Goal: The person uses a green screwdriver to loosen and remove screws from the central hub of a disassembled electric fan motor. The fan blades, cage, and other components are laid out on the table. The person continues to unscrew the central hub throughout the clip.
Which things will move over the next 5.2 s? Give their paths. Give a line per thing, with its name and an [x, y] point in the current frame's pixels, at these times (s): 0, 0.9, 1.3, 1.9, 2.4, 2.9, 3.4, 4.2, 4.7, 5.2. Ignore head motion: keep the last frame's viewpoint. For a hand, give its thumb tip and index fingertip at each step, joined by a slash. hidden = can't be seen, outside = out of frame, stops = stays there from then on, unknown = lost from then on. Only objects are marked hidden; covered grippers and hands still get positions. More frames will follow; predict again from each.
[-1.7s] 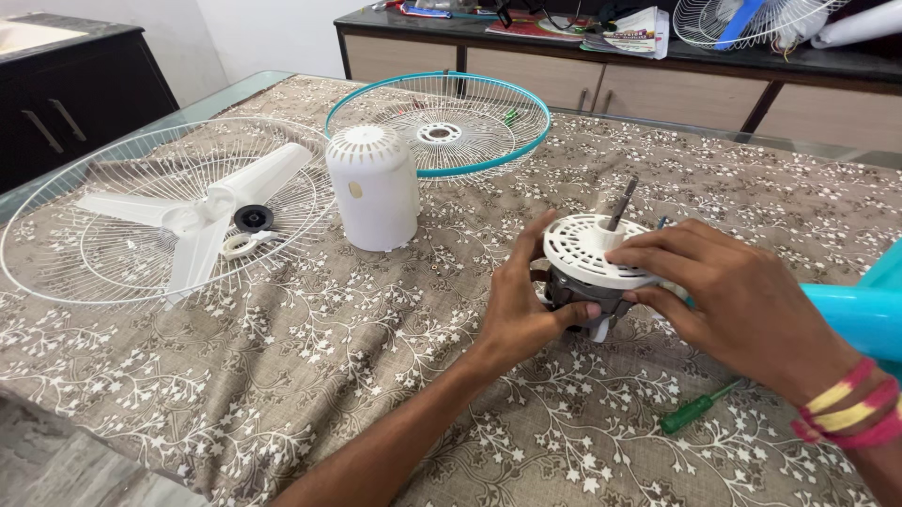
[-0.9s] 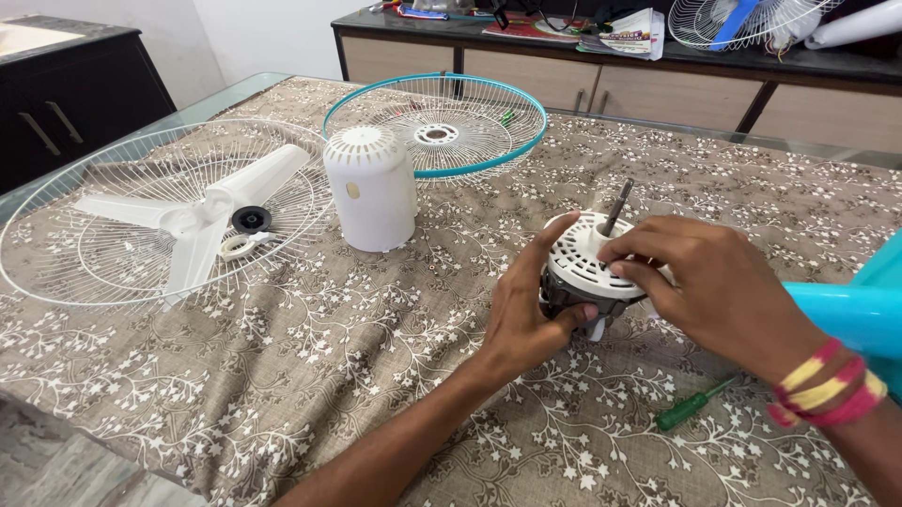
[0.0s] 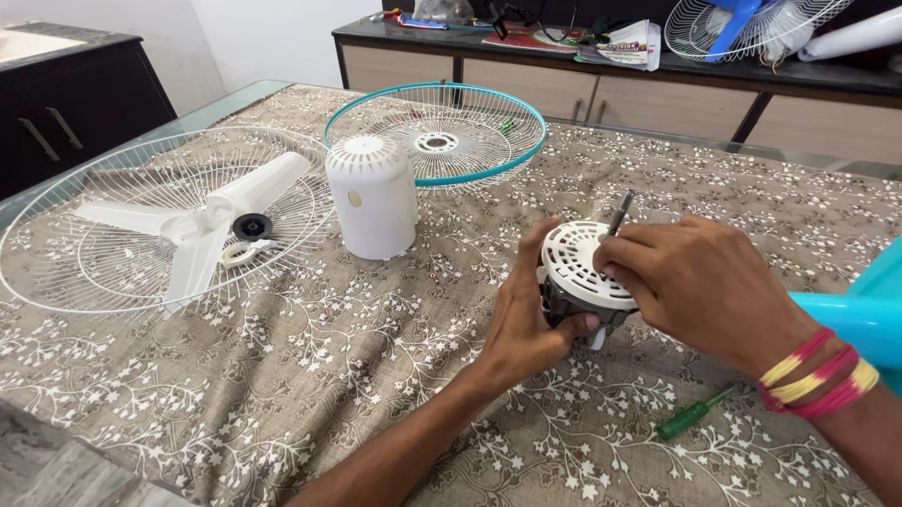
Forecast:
green screwdriver: [693, 413] [693, 413] [693, 413] [756, 299] [707, 276] [713, 221] [653, 202] [638, 203] [631, 205] [640, 201]
left hand: [593, 323]/[557, 219] [590, 337]/[580, 237] [594, 334]/[574, 253] [599, 336]/[554, 227] [599, 333]/[556, 240] [595, 331]/[570, 250] [594, 330]/[575, 256] stops
right hand: [622, 278]/[605, 255] [620, 282]/[619, 269] [680, 425]/[649, 387] [694, 335]/[697, 302] [631, 324]/[643, 248] [700, 244]/[678, 226] [671, 172]/[646, 145] [648, 179]/[634, 148] [623, 204]/[618, 159] [614, 208]/[630, 143]

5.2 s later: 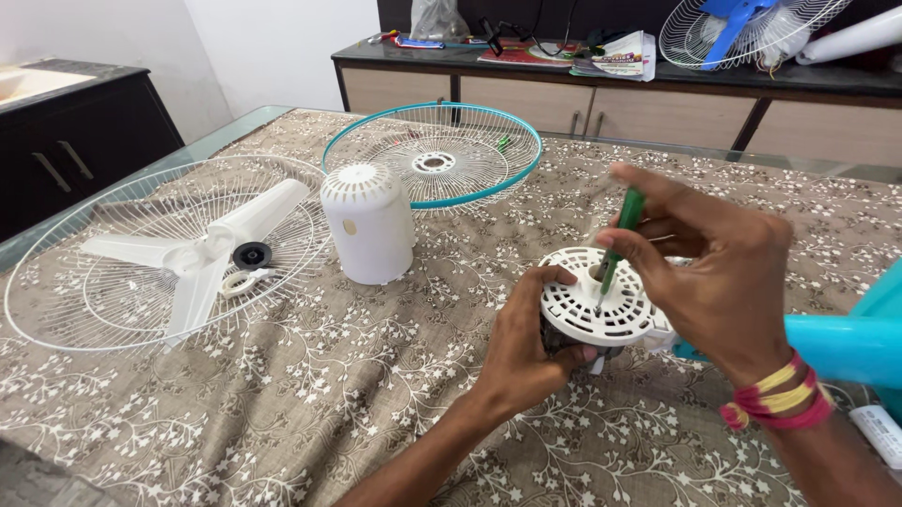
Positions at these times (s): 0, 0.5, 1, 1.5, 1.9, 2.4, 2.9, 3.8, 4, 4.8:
green screwdriver: [620, 237] [621, 240] [605, 240] [618, 237] [616, 247] [610, 240] [620, 246] [615, 255] [622, 245] [632, 242]
left hand: [590, 358]/[570, 282] [595, 357]/[572, 283] [593, 354]/[572, 283] [606, 368]/[568, 285] [601, 363]/[566, 282] [592, 351]/[564, 279] [600, 352]/[544, 240] [592, 357]/[572, 270] [599, 352]/[573, 283] [599, 353]/[566, 285]
right hand: [602, 235]/[614, 171] [616, 242]/[617, 187] [591, 252]/[591, 178] [611, 238]/[606, 181] [607, 249]/[608, 194] [600, 248]/[602, 185] [613, 249]/[607, 197] [617, 261]/[588, 218] [620, 245]/[599, 196] [632, 249]/[608, 189]

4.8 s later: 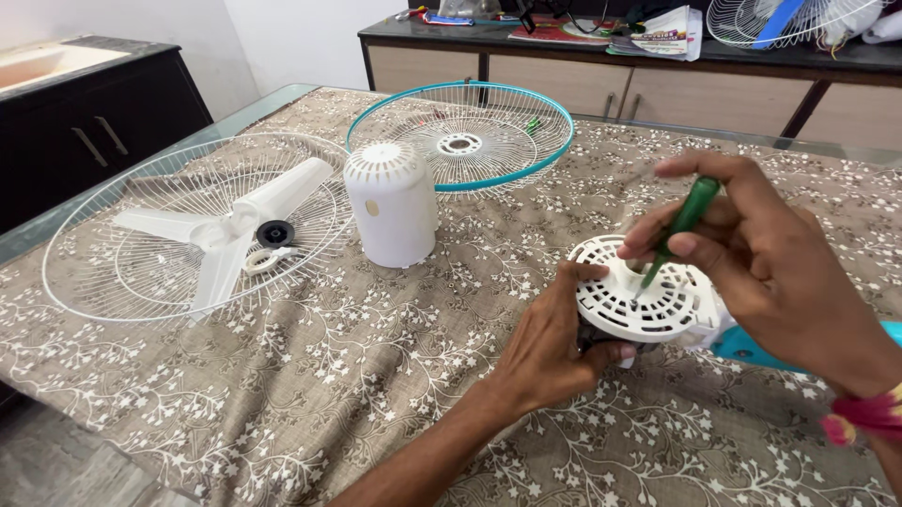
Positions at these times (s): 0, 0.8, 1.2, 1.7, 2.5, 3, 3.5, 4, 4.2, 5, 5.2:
green screwdriver: [676, 231] [666, 228] [668, 229] [658, 231] [666, 227] [665, 228] [669, 222] [670, 221] stops
right hand: [676, 239]/[654, 173] [662, 235]/[642, 170] [652, 239]/[654, 165] [639, 244]/[643, 175] [668, 237]/[651, 168] [667, 236]/[646, 167] [669, 233]/[655, 163] [670, 230]/[658, 162] [670, 231]/[659, 162] [661, 225]/[685, 147] [690, 207]/[684, 152]

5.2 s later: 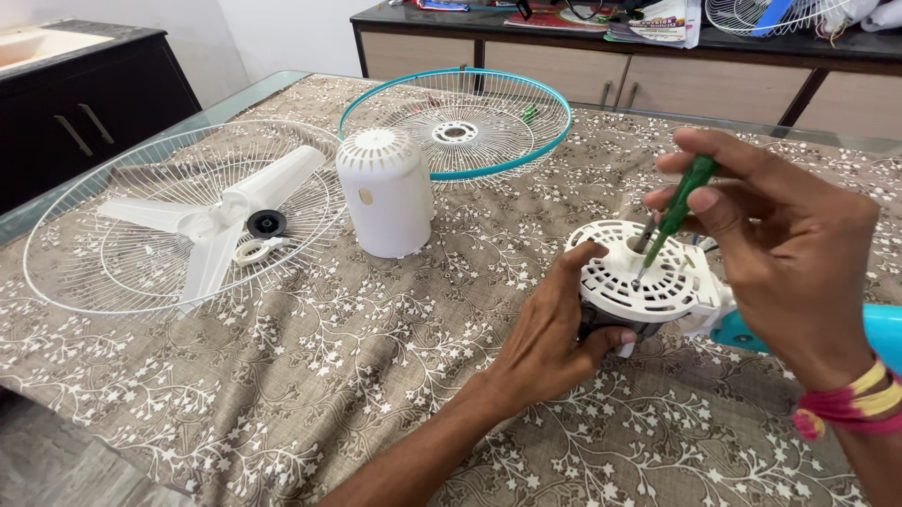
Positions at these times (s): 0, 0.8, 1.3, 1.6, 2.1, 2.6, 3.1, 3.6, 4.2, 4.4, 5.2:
left hand: [633, 335]/[597, 251] [632, 333]/[592, 253] [630, 339]/[589, 244] [627, 342]/[582, 232] [635, 336]/[563, 216] [633, 344]/[582, 228] [635, 347]/[584, 231] [632, 350]/[582, 226] [631, 347]/[576, 225] stops
right hand: [689, 194]/[683, 137] [683, 203]/[714, 131] [681, 197]/[695, 139] [698, 184]/[684, 140] [687, 190]/[685, 147] [659, 204]/[664, 147] [666, 197]/[684, 141] [677, 205]/[665, 152] [679, 194]/[670, 141] [682, 202]/[659, 149] [684, 198]/[660, 165]

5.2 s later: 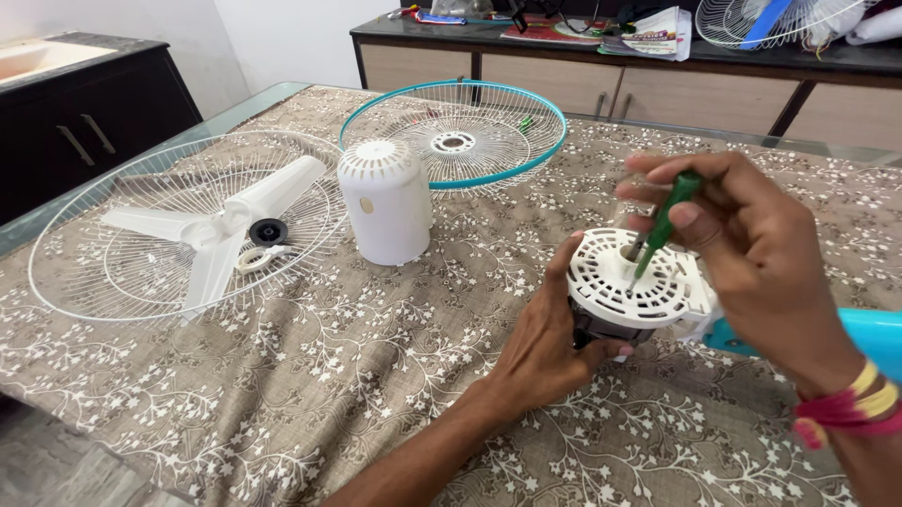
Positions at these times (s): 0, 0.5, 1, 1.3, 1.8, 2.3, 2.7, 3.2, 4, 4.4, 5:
green screwdriver: [662, 225] [669, 229] [671, 235] [663, 227] [459, 263] [425, 276] [410, 289] [819, 254] [727, 318] [706, 319] [715, 306]
fan motor with white vented plate and teal stand: [627, 289] [629, 292] [630, 291] [629, 292] [633, 283] [626, 287] [630, 287] [631, 305] [623, 331] [622, 326] [624, 321]
small metal screw: [629, 292] [626, 297] [628, 298] [628, 296] [624, 296] [619, 296] [621, 296] [626, 328] [622, 360] [623, 353] [626, 347]
small metal screw: hidden hidden hidden hidden hidden hidden hidden [704, 260] [662, 330] [658, 318] hidden
left hand: [630, 352]/[572, 233] [629, 351]/[576, 236] [631, 349]/[582, 242] [634, 353]/[581, 243] [605, 344]/[609, 295] [626, 357]/[574, 264] [605, 374]/[579, 265] [638, 362]/[567, 240] [621, 376]/[598, 288] [620, 371]/[598, 286] [621, 362]/[600, 279]
right hand: [679, 209]/[656, 178] [674, 218]/[654, 203] [664, 211]/[673, 188] [662, 200]/[658, 180] [477, 276]/[465, 271] [447, 272]/[446, 269] [429, 301]/[422, 293] [706, 260]/[694, 236] [668, 336]/[676, 320] [676, 329]/[679, 312] [662, 325]/[681, 315]

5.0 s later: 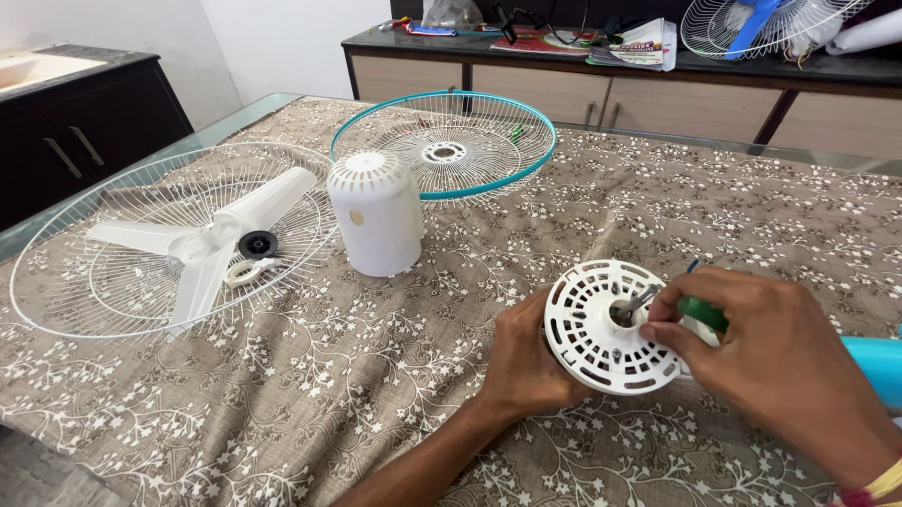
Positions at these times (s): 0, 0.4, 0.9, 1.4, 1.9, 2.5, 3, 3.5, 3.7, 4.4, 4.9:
green screwdriver: [702, 313] [701, 314] [674, 320] [744, 285] [742, 257] [734, 262] [712, 268] [697, 276] [711, 271] stops
left hand: [611, 370]/[588, 286] [610, 367]/[588, 290] [610, 368]/[585, 285] [610, 367]/[587, 287] [617, 369]/[581, 281] [606, 361]/[566, 256] stops
right hand: [650, 333]/[670, 322] [659, 325]/[668, 314] [661, 328]/[665, 308] [707, 300]/[702, 293] [758, 244]/[742, 210] [746, 253]/[761, 221] [708, 262]/[730, 218] [711, 274]/[701, 211] [708, 277]/[719, 200] [699, 279]/[708, 213] [718, 269]/[728, 225]

